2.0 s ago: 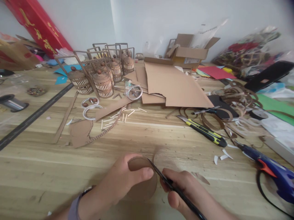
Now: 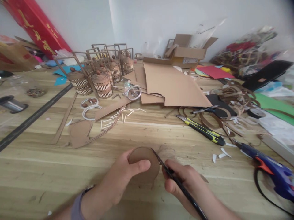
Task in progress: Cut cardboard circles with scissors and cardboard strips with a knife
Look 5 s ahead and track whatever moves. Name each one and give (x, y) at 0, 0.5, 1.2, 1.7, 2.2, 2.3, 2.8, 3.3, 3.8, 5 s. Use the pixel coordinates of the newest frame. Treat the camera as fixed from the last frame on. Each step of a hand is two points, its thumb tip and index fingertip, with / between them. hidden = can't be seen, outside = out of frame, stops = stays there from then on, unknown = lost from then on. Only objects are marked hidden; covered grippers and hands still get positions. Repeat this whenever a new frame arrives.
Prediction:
brown cardboard circle: (144, 167) (140, 173) (141, 174) (141, 175) (141, 176) (141, 176) (141, 176) (140, 177) (140, 177) (140, 172)
black scissors: (173, 176) (170, 181) (169, 183) (169, 184) (169, 184) (169, 184) (169, 184) (169, 184) (170, 185) (171, 182)
left hand: (153, 162)/(148, 151) (150, 160)/(142, 154) (150, 162)/(142, 154) (150, 163)/(143, 155) (149, 163)/(141, 155) (149, 164)/(142, 156) (150, 165)/(141, 156) (150, 166)/(142, 157) (149, 165)/(141, 155) (151, 162)/(145, 153)
right hand: (161, 189)/(170, 185) (165, 208)/(165, 190) (168, 207)/(165, 192) (173, 216)/(164, 193) (168, 203)/(167, 194) (167, 203)/(167, 193) (167, 203)/(168, 194) (166, 202)/(170, 195) (160, 199)/(171, 194) (160, 197)/(168, 190)

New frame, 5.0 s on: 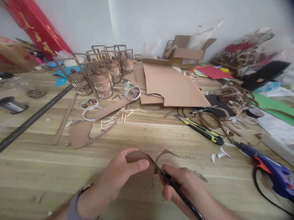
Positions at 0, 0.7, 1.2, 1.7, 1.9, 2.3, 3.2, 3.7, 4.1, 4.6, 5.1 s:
brown cardboard circle: (140, 172) (140, 173) (140, 174) (140, 174) (140, 174) (140, 174) (140, 177) (140, 178) (140, 178) (143, 167) (140, 170)
left hand: (151, 161)/(145, 153) (149, 161)/(142, 153) (149, 162)/(141, 153) (150, 163)/(144, 156) (149, 163)/(143, 156) (150, 163)/(142, 155) (151, 166)/(144, 156) (151, 168)/(143, 157) (152, 169)/(145, 158) (150, 159)/(141, 150) (150, 158)/(145, 151)
right hand: (159, 196)/(168, 190) (162, 200)/(164, 189) (163, 196)/(165, 192) (163, 195)/(167, 192) (163, 195)/(167, 192) (163, 196)/(168, 193) (163, 201)/(170, 194) (162, 203)/(169, 194) (161, 200)/(170, 194) (160, 187)/(171, 186) (157, 192)/(166, 187)

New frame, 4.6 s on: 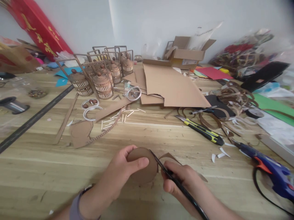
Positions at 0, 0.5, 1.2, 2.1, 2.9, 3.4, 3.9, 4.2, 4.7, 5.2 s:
brown cardboard circle: (143, 166) (140, 170) (142, 174) (143, 174) (143, 174) (143, 174) (142, 175) (142, 175) (142, 176) (142, 177)
left hand: (150, 158)/(141, 150) (151, 157)/(145, 150) (151, 162)/(143, 153) (152, 164)/(148, 156) (152, 164)/(147, 156) (151, 164)/(147, 157) (150, 161)/(145, 156) (150, 162)/(145, 156) (149, 163)/(143, 154) (151, 165)/(145, 157)
right hand: (160, 186)/(170, 185) (157, 191)/(166, 186) (165, 195)/(168, 190) (165, 190)/(169, 191) (164, 189)/(169, 191) (163, 187)/(169, 191) (162, 192)/(170, 192) (163, 190)/(169, 192) (162, 192)/(171, 191) (162, 193)/(171, 192)

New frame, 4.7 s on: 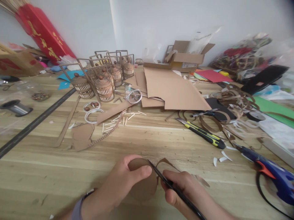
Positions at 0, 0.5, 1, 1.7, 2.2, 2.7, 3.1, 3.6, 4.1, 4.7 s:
left hand: (150, 167)/(144, 158) (152, 169)/(146, 160) (152, 169)/(146, 160) (152, 170)/(144, 160) (151, 160)/(145, 155) (150, 163)/(143, 156) (150, 163)/(143, 157) (150, 164)/(141, 155) (151, 166)/(143, 156) (152, 168)/(143, 158)
right hand: (164, 197)/(173, 196) (163, 198)/(173, 197) (166, 204)/(172, 198) (162, 201)/(174, 198) (160, 198)/(169, 194) (163, 196)/(169, 194) (162, 195)/(170, 196) (164, 198)/(171, 197) stops

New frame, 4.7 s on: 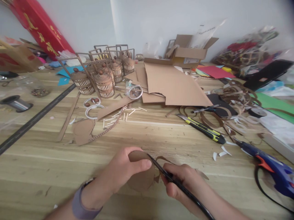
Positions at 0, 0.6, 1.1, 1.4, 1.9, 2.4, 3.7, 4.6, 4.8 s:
brown cardboard circle: (141, 171) (142, 173) (142, 168) (143, 171) (143, 172) (143, 174) (141, 175) (145, 163) (147, 165)
black scissors: (173, 179) (173, 179) (172, 178) (173, 180) (172, 180) (173, 181) (172, 180) (185, 169) (182, 173)
left hand: (153, 161)/(144, 152) (154, 164)/(150, 162) (150, 155)/(145, 152) (153, 159)/(150, 159) (151, 161)/(147, 156) (154, 163)/(149, 160) (154, 167)/(150, 167) (150, 148)/(146, 144) (153, 151)/(150, 149)
right hand: (164, 189)/(172, 189) (162, 188)/(173, 190) (160, 191)/(169, 187) (163, 193)/(168, 188) (164, 193)/(170, 191) (165, 196)/(169, 190) (163, 190)/(171, 190) (168, 159)/(163, 150) (160, 166)/(161, 161)

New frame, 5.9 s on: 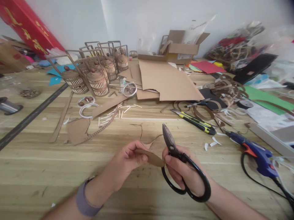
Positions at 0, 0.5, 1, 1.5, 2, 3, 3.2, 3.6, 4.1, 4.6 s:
brown cardboard circle: (149, 158) (145, 150) (143, 143) (135, 133) (132, 135) (138, 140) (136, 139) stops
black scissors: (181, 162) (186, 145) (175, 150) (173, 140) (168, 137) (171, 126) stops
left hand: (152, 154)/(145, 154) (142, 150)/(142, 154) (138, 138)/(138, 138) (140, 140)/(132, 130) (134, 133)/(132, 132) (139, 143)/(132, 151) (138, 141)/(128, 150) stops
right hand: (163, 152)/(165, 161) (170, 137)/(168, 130) (161, 145)/(162, 141) (165, 136)/(165, 128) (169, 136)/(167, 127) (145, 132)/(146, 134) (145, 133)/(145, 132) (148, 132)/(143, 133) (150, 131)/(147, 137) (148, 132)/(144, 136)

